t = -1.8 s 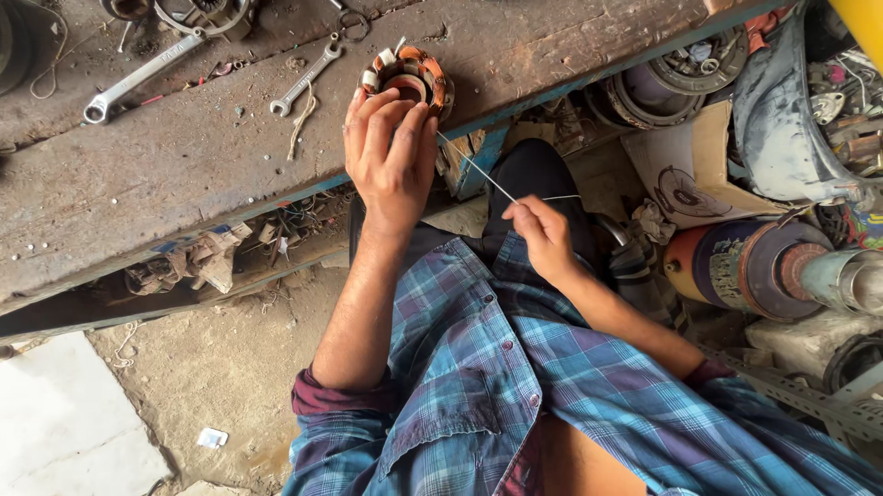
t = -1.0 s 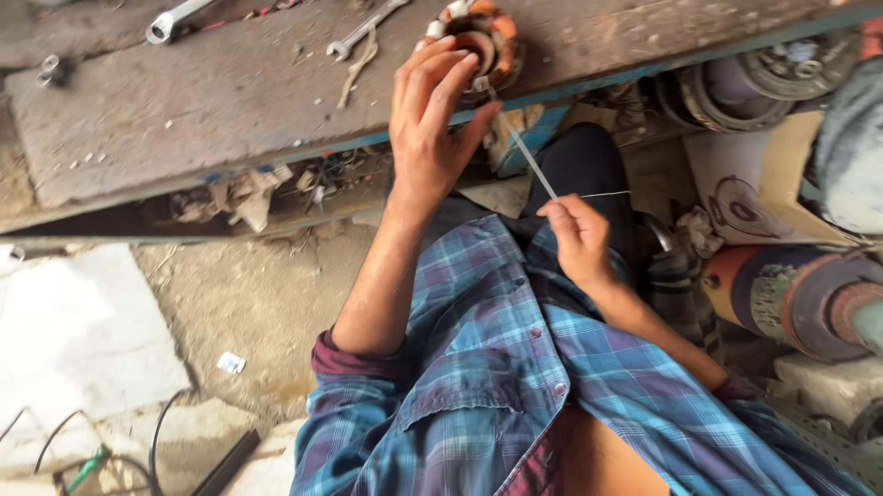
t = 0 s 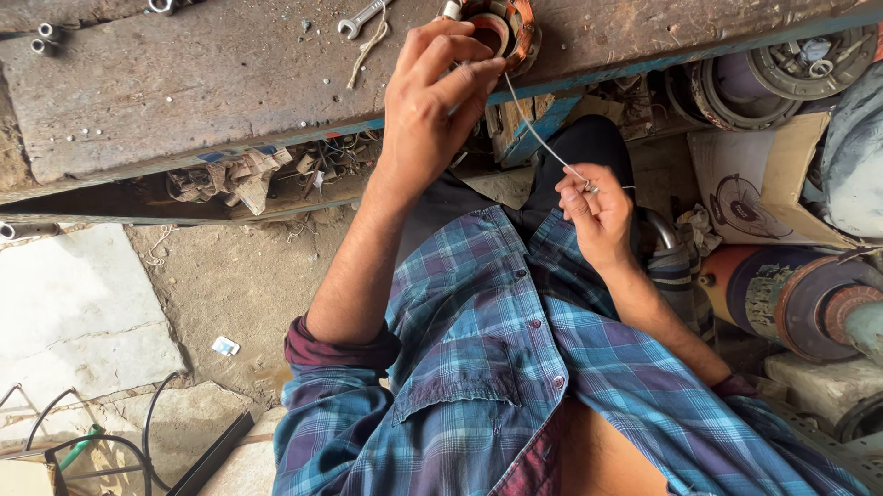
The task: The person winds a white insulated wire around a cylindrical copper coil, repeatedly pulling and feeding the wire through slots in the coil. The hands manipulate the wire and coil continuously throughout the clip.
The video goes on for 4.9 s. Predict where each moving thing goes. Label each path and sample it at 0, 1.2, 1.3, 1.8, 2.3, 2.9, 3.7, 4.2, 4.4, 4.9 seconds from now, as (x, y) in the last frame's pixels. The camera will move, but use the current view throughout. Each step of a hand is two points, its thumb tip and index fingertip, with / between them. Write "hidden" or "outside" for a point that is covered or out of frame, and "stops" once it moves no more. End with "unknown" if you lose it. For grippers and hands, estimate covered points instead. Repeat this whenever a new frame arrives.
white wire with copper tip: (563, 164) (585, 205) (543, 196) (530, 155) (531, 163) (551, 139) (512, 160) (515, 155) (514, 154) (523, 157)
left hand: (489, 80)/(501, 62) (491, 75)/(495, 53) (491, 78)/(498, 52) (496, 69)/(489, 47) (503, 93)/(491, 54) (490, 74)/(497, 58) (492, 72)/(488, 52) (501, 77)/(493, 52) (494, 71)/(495, 52) (493, 61)/(486, 48)
right hand: (566, 192)/(566, 177) (610, 230)/(599, 241) (587, 242)/(587, 262) (576, 164)/(583, 191) (599, 147)/(594, 178) (607, 154)/(594, 176) (520, 165)/(504, 157) (526, 161)/(511, 159) (517, 161)/(510, 172) (513, 171)/(529, 183)

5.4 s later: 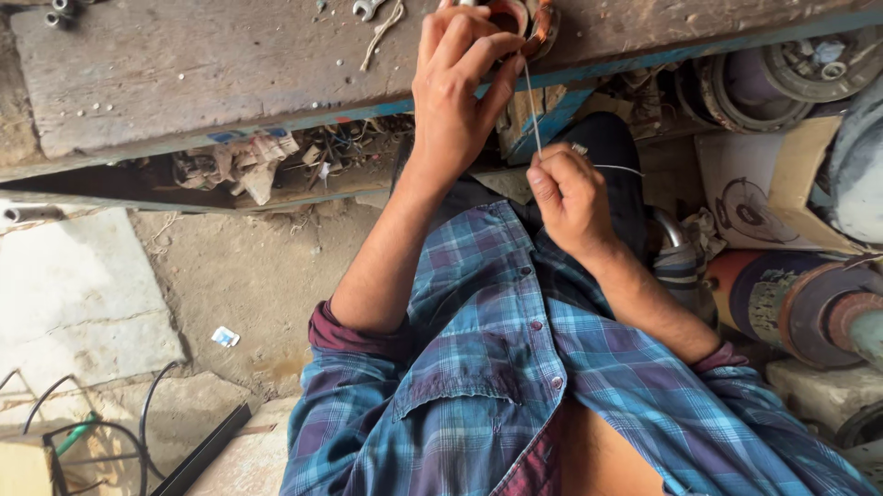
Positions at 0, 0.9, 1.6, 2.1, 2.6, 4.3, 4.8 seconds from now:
white wire with copper tip: (539, 149) (555, 237) (526, 192) (500, 175) (514, 219) (354, 144) (357, 133)
left hand: (522, 63)/(521, 39) (559, 250)/(563, 226) (535, 203)/(534, 207) (488, 180)/(474, 154) (516, 165)/(534, 151) (292, 42)/(288, 58) (294, 44)/(292, 57)
right hand: (529, 169)/(541, 177) (600, 247)/(598, 238) (625, 213)/(623, 207) (664, 173)/(657, 164) (588, 173)/(594, 162) unknown

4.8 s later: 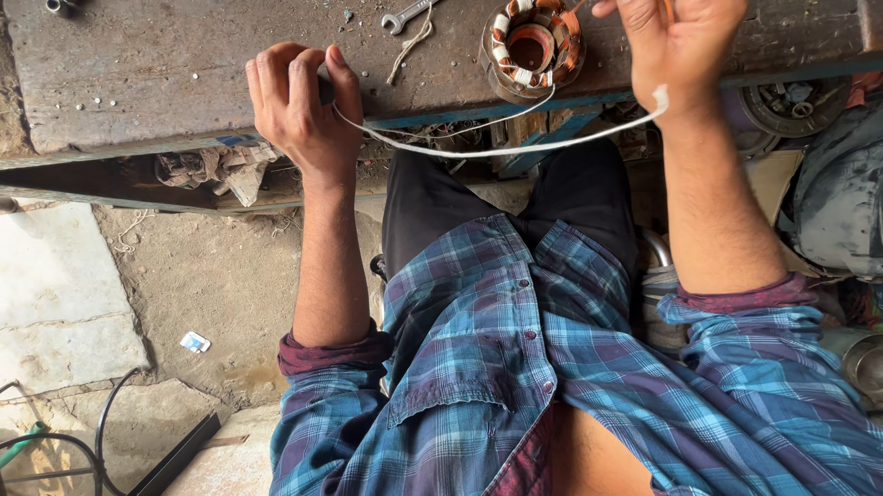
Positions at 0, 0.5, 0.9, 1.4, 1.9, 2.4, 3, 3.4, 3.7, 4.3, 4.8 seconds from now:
white wire with copper tip: (379, 138) (379, 146) (382, 141) (381, 129) (402, 169) (441, 242) (399, 206) (434, 183) (553, 98) (590, 154) (553, 116)
left hand: (326, 46)/(322, 59) (327, 46)/(322, 61) (329, 45)/(325, 60) (328, 42)/(327, 58) (393, 120)/(392, 129) (464, 183)/(463, 193) (390, 185)/(397, 201) (467, 206)/(471, 214) (550, 25)/(572, 18) (608, 51)/(605, 40) (596, 32)/(591, 32)

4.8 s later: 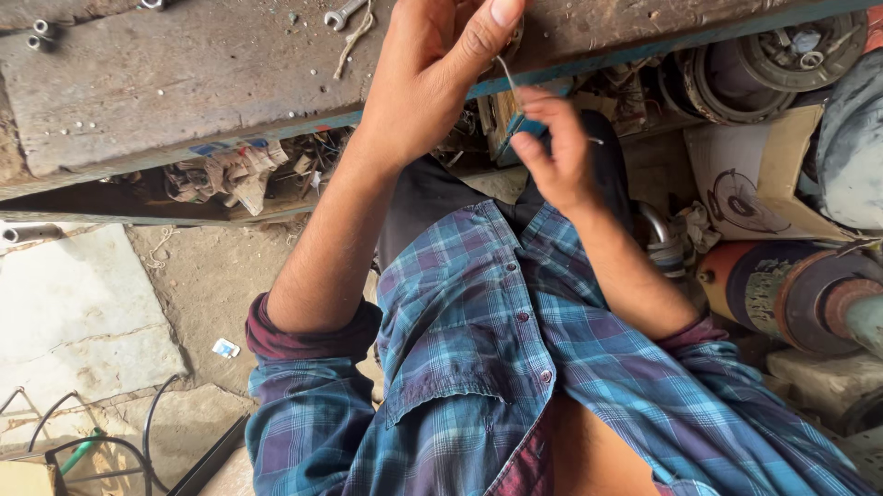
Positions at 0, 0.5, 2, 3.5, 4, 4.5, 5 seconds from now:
white wire with copper tip: (517, 99) (605, 148) (616, 184) (524, 125) (506, 114) (515, 101) (530, 170)
left hand: (510, 9)/(515, 9) (467, 22)/(466, 2) (490, 79)/(485, 54) (489, 78)/(486, 54) (494, 77)/(489, 51) (501, 84)/(491, 56) (476, 68)/(472, 37)
right hand: (523, 137)/(533, 114) (629, 171)/(617, 182) (643, 205)/(636, 213) (514, 145)/(522, 161) (505, 166)/(514, 173) (474, 170)/(507, 171) (525, 191)/(529, 189)

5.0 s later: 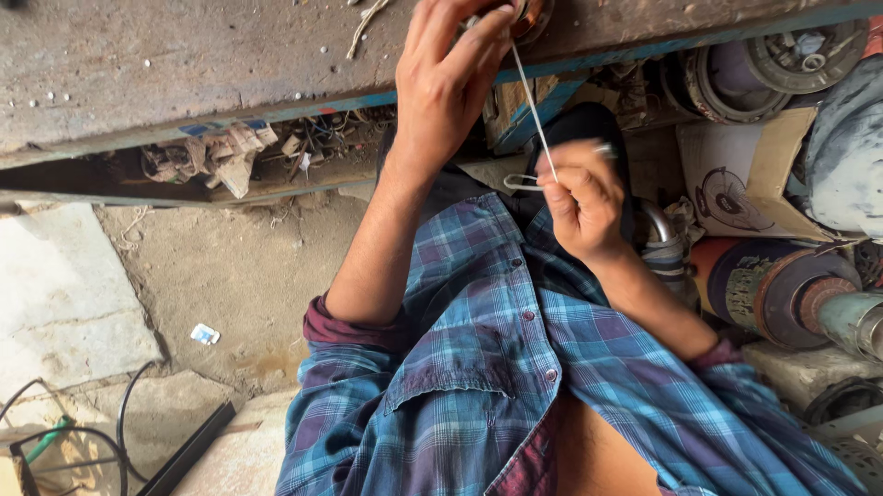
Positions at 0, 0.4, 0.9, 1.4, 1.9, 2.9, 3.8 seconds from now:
white wire with copper tip: (549, 160) (468, 179) (513, 149) (534, 174) (529, 168) (442, 160) (430, 191)
left hand: (503, 47)/(503, 13) (532, 213)/(524, 181) (522, 153)/(511, 114) (550, 212)/(544, 187) (490, 170)/(483, 175) (474, 170)/(460, 191) (514, 220)/(514, 215)
right hand: (543, 181)/(547, 179) (523, 230)/(525, 223) (525, 184)/(538, 159) (522, 201)/(518, 210) (657, 195)/(655, 191) (582, 197)/(576, 210) (498, 224)/(486, 197)

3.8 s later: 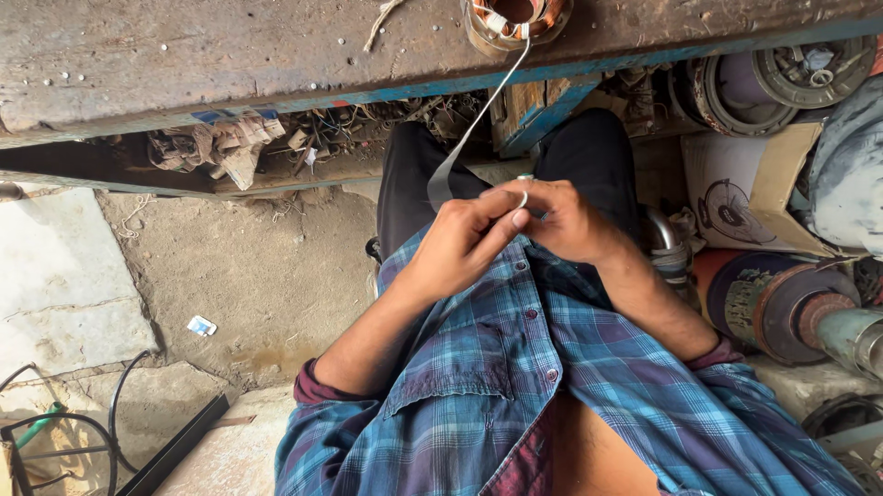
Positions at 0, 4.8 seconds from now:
white wire with copper tip: (441, 186) (636, 159)
left hand: (525, 218)/(525, 213) (556, 44)/(558, 7)
right hand: (506, 222)/(496, 195) (679, 194)/(691, 184)

